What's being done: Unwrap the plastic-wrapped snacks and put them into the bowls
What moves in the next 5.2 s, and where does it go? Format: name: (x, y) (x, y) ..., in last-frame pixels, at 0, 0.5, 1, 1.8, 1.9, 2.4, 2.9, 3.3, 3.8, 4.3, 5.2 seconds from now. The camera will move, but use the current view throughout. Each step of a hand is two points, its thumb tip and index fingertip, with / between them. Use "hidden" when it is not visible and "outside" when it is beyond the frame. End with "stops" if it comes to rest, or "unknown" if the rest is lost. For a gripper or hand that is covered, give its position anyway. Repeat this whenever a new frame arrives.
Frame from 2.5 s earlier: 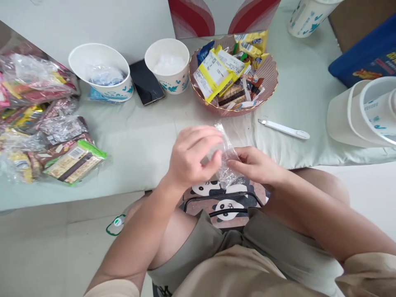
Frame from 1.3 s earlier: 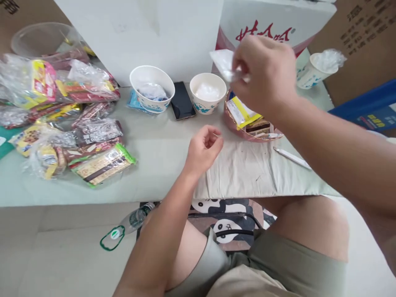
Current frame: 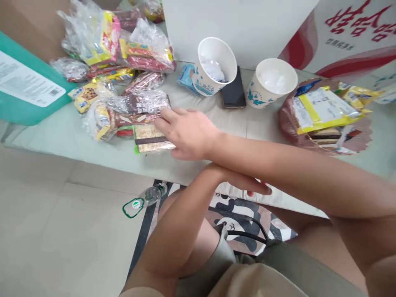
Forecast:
clear plastic wrap: (152, 138) (329, 195) (305, 165) (288, 145) (281, 144) (262, 144) (264, 152) (265, 165) (280, 170) (293, 162) (290, 194)
green-edged cracker pack: (152, 138) (330, 195) (307, 165) (290, 145) (283, 144) (265, 145) (269, 154) (280, 171) (290, 174) (291, 164) (297, 177)
white utility knife: (351, 178) (351, 178) (349, 173) (306, 174) (301, 184) (361, 191) stops
right hand: (171, 143)/(160, 129) (333, 200)/(301, 184) (342, 180)/(344, 171) (303, 183)/(300, 202) (305, 192)/(303, 209) (322, 179)/(321, 169) (267, 167)/(270, 144) (293, 185)/(297, 182) (319, 178)/(313, 179) (341, 190)/(338, 184) (334, 215)/(331, 210)

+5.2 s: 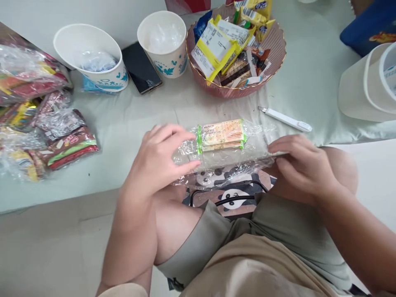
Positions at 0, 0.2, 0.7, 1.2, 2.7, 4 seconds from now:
clear plastic wrap: (224, 155) (218, 155) (213, 148) (218, 146) (215, 145) (215, 143)
green-edged cracker pack: (222, 136) (222, 136) (221, 135) (221, 135) (315, 1) outside
green-edged cracker pack: hidden hidden hidden hidden outside (271, 53)
left hand: (195, 159)/(195, 146) (181, 126)/(186, 128) (170, 99)/(173, 104) (172, 98)/(173, 106) (170, 104)/(174, 111) (173, 106)/(175, 114)
right hand: (272, 155)/(263, 153) (253, 132)/(250, 130) (249, 124)/(250, 117) (287, 99)/(280, 98) (286, 48)/(304, 21) outside

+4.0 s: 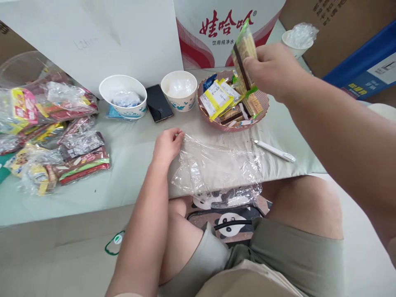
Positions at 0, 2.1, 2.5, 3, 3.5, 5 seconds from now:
clear plastic wrap: (217, 167) (215, 159) (213, 161) (216, 163) (210, 165) (218, 161)
green-edged cracker pack: (245, 58) (247, 95) stops
left hand: (183, 134)/(184, 140) (181, 119)/(178, 126) (179, 119)/(177, 126) (183, 121)/(180, 129) (177, 139)/(174, 142) (188, 127)/(179, 129)
right hand: (246, 64)/(250, 77) (274, 158)/(274, 154) (255, 188)/(253, 190) (273, 193)/(276, 191) (241, 153)/(250, 134) (242, 162)/(238, 160)

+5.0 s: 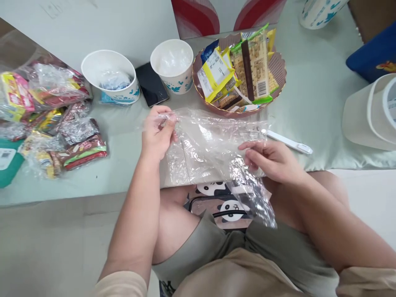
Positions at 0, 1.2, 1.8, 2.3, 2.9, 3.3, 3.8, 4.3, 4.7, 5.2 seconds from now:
clear plastic wrap: (213, 153) (217, 150) (220, 144) (199, 154) (193, 137) (205, 154) (214, 174) (215, 147) (218, 143) (211, 152)
left hand: (178, 113)/(170, 115) (171, 122)/(167, 122) (168, 136)/(172, 125) (179, 143)/(173, 127) (173, 150)/(186, 129) (188, 143)/(183, 137) (185, 142)/(186, 152) (187, 149)/(192, 136) (193, 150)/(195, 146) (188, 147)/(190, 128)
right hand: (241, 155)/(237, 152) (276, 131)/(272, 134) (266, 132)/(274, 125) (215, 155)/(205, 131) (194, 120)/(211, 123) (211, 145)/(218, 139) (226, 145)/(230, 150) (221, 147)/(229, 146) (220, 150)/(224, 145) (233, 162)/(232, 165)

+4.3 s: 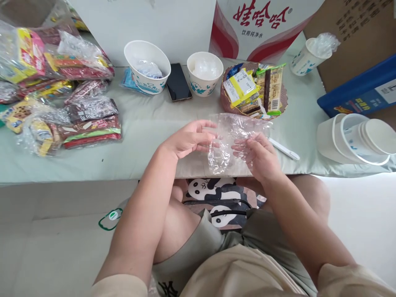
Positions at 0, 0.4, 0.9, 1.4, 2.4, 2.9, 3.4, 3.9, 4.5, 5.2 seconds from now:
clear plastic wrap: (235, 142) (237, 139) (232, 145) (231, 148) (216, 59) (208, 66) (203, 70) (203, 70) (224, 69) (280, 88)
green-edged cracker pack: (270, 89) (270, 89) (270, 89) (270, 89) (270, 89) (270, 89) (270, 89) (270, 89) (298, 84) (328, 61)
green-edged cracker pack: (278, 100) (278, 100) (278, 100) (278, 100) (278, 100) (278, 100) (278, 100) (278, 100) (308, 92) hidden
pink ribbed snack bowl: (254, 92) (254, 92) (254, 92) (254, 92) (254, 92) (254, 92) (254, 92) (252, 92) (275, 87) (311, 67)
white paper cup with blue print: (204, 73) (204, 73) (204, 73) (204, 73) (204, 73) (204, 73) (204, 73) (204, 73) (224, 70) (279, 88)
left hand: (217, 138)/(218, 129) (219, 141)/(219, 139) (219, 137)/(218, 122) (211, 125)/(213, 119) (191, 99)/(187, 94) (196, 94)/(197, 94) (205, 96)/(203, 100) unknown
right hand: (245, 140)/(247, 142) (243, 143)/(242, 141) (253, 153)/(249, 157) (229, 156)/(231, 161) (229, 69)/(223, 45) (193, 48)/(195, 60) (273, 59)/(273, 61) (259, 119)/(255, 120) (279, 116)/(282, 115) (299, 91)/(305, 85)

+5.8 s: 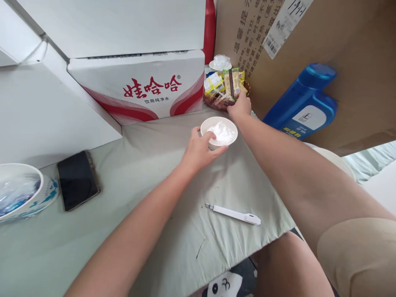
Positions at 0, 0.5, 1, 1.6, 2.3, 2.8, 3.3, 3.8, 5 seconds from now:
clear plastic wrap: (221, 132) (227, 105) (230, 89) hidden hidden hidden hidden hidden hidden
green-edged cracker pack: (232, 83) (222, 69) (219, 69) hidden hidden hidden hidden hidden hidden
pink ribbed snack bowl: (225, 91) (218, 79) (213, 80) stops
white paper cup with blue print: (218, 134) (225, 108) (229, 93) (227, 101) stops
wide white paper bowl with blue print: (22, 194) (22, 194) (22, 194) (22, 194) (39, 193) (138, 200) (148, 199) stops
clear plastic bowl with red snacks: outside outside outside outside outside outside outside outside (194, 206)
left hand: (224, 149)/(216, 140) (223, 121)/(221, 116) (225, 118)/(226, 108) outside outside outside outside outside (86, 235)/(90, 223)
right hand: (230, 109)/(234, 99) (228, 68)/(226, 75) (234, 43)/(226, 54) (79, 241)/(71, 236) (23, 234)/(36, 225) (119, 242)/(101, 245) outside outside (211, 248)/(192, 230)

